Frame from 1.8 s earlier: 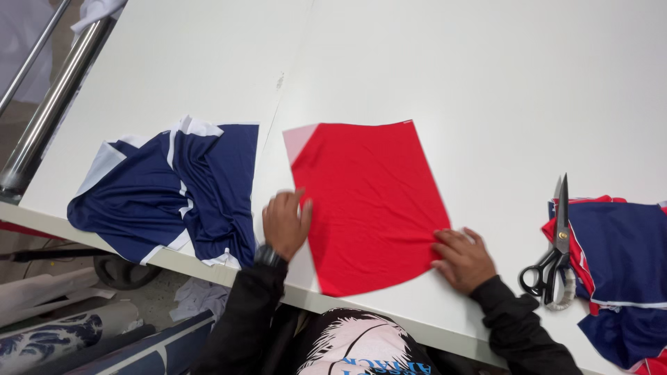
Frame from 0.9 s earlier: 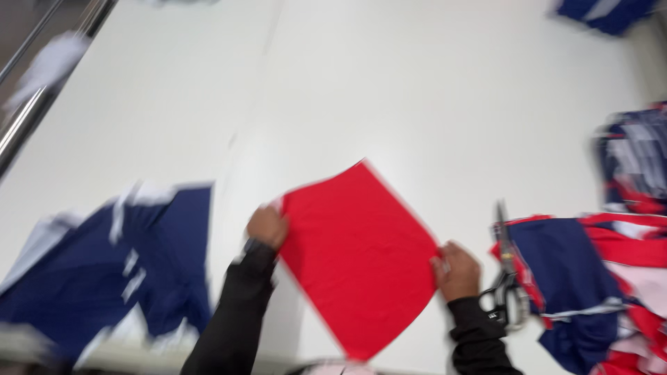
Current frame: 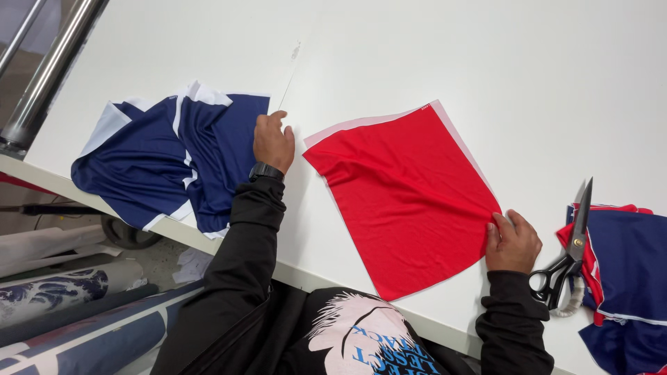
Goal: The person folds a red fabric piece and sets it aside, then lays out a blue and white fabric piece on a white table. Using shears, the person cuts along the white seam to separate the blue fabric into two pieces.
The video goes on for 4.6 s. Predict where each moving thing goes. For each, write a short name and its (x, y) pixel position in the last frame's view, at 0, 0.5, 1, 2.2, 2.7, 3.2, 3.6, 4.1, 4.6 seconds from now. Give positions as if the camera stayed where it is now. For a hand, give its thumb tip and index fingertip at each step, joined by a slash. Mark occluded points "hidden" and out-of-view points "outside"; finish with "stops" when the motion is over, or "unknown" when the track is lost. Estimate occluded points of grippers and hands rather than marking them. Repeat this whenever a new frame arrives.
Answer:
red fabric piece: (404, 200) (410, 210) (423, 205) (425, 200) (412, 196) (439, 173) (427, 187) (423, 195) (429, 231)
left hand: (289, 131)/(284, 116) (393, 125)/(393, 124) (436, 101)/(431, 102) (441, 92)/(438, 94) (422, 94)/(417, 94) (339, 120)/(343, 104) (315, 211)/(315, 195) (313, 219)/(313, 214) (328, 198)/(324, 196)
right hand: (489, 227)/(496, 217) (492, 234)/(500, 225) (506, 225)/(513, 218) (502, 221)/(509, 214) (488, 219)/(506, 211) (498, 252)/(508, 235) (480, 290)/(491, 271) (473, 288)/(478, 284) (535, 257)/(535, 256)

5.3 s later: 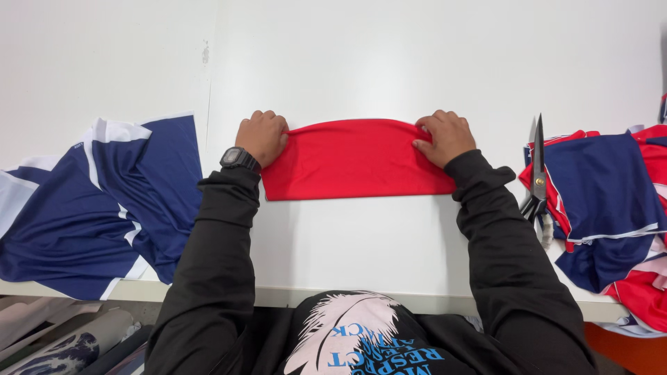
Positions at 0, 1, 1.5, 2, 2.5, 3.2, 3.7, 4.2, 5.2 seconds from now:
red fabric piece: (356, 159) (374, 158) (372, 165) (412, 168) (382, 181) outside (513, 186) stops
blue and white fabric piece: (106, 203) (106, 203) (106, 203) (106, 203) (106, 203) (106, 203) (168, 207) (306, 231) (372, 167)
black-handled shears: (539, 187) (539, 187) (539, 187) (539, 187) (539, 187) (539, 187) (530, 167) (530, 173) (530, 191)
left hand: (284, 137)/(284, 136) (288, 162)/(278, 151) (280, 182)/(279, 168) (383, 127)/(369, 111) (347, 175)/(347, 163) (372, 188)/(376, 150) (254, 245)/(230, 231) (418, 253)/(421, 224) (141, 92)/(144, 82)
right hand: (416, 145)/(422, 131) (351, 225)/(352, 200) (330, 234)/(329, 229) (440, 171)/(466, 159) (384, 156)/(375, 152) (611, 189)/(656, 187) (508, 188)/(526, 192) unknown

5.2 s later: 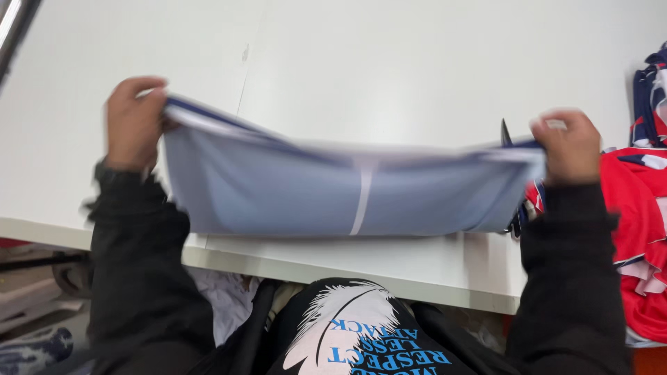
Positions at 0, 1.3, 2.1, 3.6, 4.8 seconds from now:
blue and white fabric piece: (363, 190) (336, 124) (343, 178) (382, 127) (300, 239)
left hand: (159, 90)/(163, 82) (256, 226)/(242, 205) (266, 206)/(252, 183) (340, 218)/(336, 191) (143, 319)/(155, 301)
right hand: (543, 133)/(552, 130) (419, 203)/(431, 180) (380, 285)/(388, 254) (382, 273)/(387, 250) (378, 135)/(386, 135)

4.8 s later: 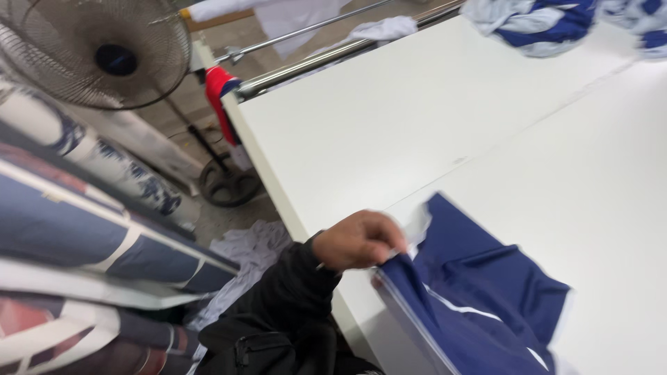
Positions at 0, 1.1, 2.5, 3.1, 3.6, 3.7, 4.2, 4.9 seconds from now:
blue and white fabric piece: (474, 307) (607, 246) (622, 301) (614, 361) (606, 367) (604, 364) (609, 364) (609, 361)
left hand: (383, 246)/(399, 244) (464, 271)/(467, 264) (456, 372)/(472, 350) (467, 354)/(488, 344) (466, 359)/(485, 355) stops
right hand: (594, 304)/(597, 310) outside outside outside outside outside outside outside

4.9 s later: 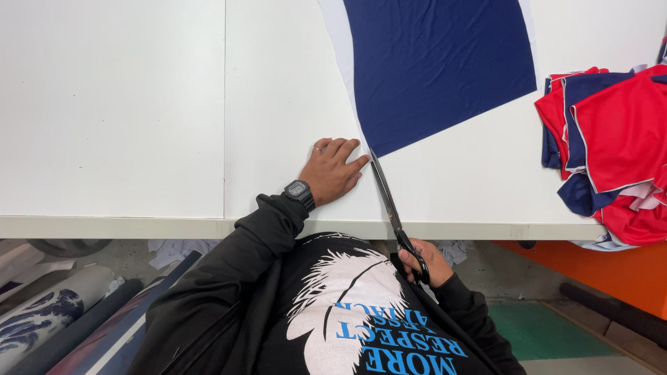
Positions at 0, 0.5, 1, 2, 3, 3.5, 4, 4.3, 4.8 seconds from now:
blue and white fabric piece: (435, 60) (436, 56) (437, 49) (436, 36) outside outside (407, 33) (404, 22) (404, 22)
black-handled shears: (394, 219) (394, 212) (396, 205) (395, 198) (389, 186) (374, 187) (421, 130) (396, 138) (410, 145)
left hand: (358, 174)/(366, 156) (360, 174)/(368, 156) (361, 174)/(368, 157) (364, 173)/(370, 155) (364, 174)/(371, 156) (354, 175)/(352, 167) (343, 168)/(343, 171) (304, 133)/(298, 123) (351, 139)/(356, 131)
right hand: (400, 250)/(405, 261) (398, 246)/(403, 256) (402, 238)/(407, 250) (400, 227)/(406, 239) (397, 215)/(404, 232) (387, 183)/(394, 196) (369, 163)/(378, 165) (381, 156)/(392, 152) (394, 162)/(411, 144)

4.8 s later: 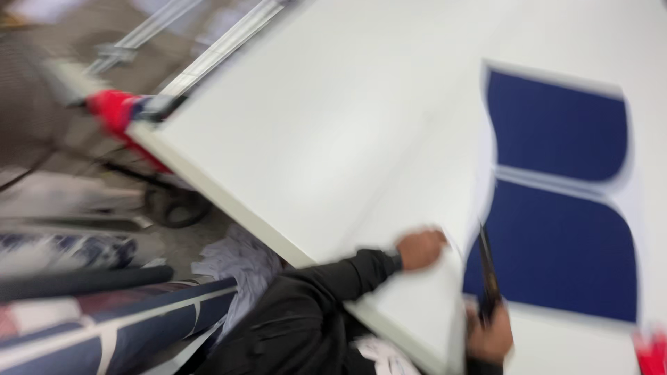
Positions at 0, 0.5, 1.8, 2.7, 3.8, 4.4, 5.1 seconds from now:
blue and white fabric piece: (552, 190) (589, 236) (582, 248) (583, 244) (580, 237) stops
black-handled shears: (489, 281) (495, 287) (447, 330) (450, 324) (453, 318) (454, 312) (452, 307)
left hand: (441, 245)/(448, 241) (455, 249)/(467, 239) (460, 256)/(455, 253) (459, 256)/(452, 252) (450, 250)/(443, 248) (445, 248)/(440, 246) (441, 249)/(435, 247)
right hand: (463, 286)/(487, 281) (466, 308)/(489, 315) (436, 360)/(425, 370) (438, 349)/(432, 365) (443, 341)/(434, 359) (444, 336)/(433, 354) (441, 326)/(430, 341)

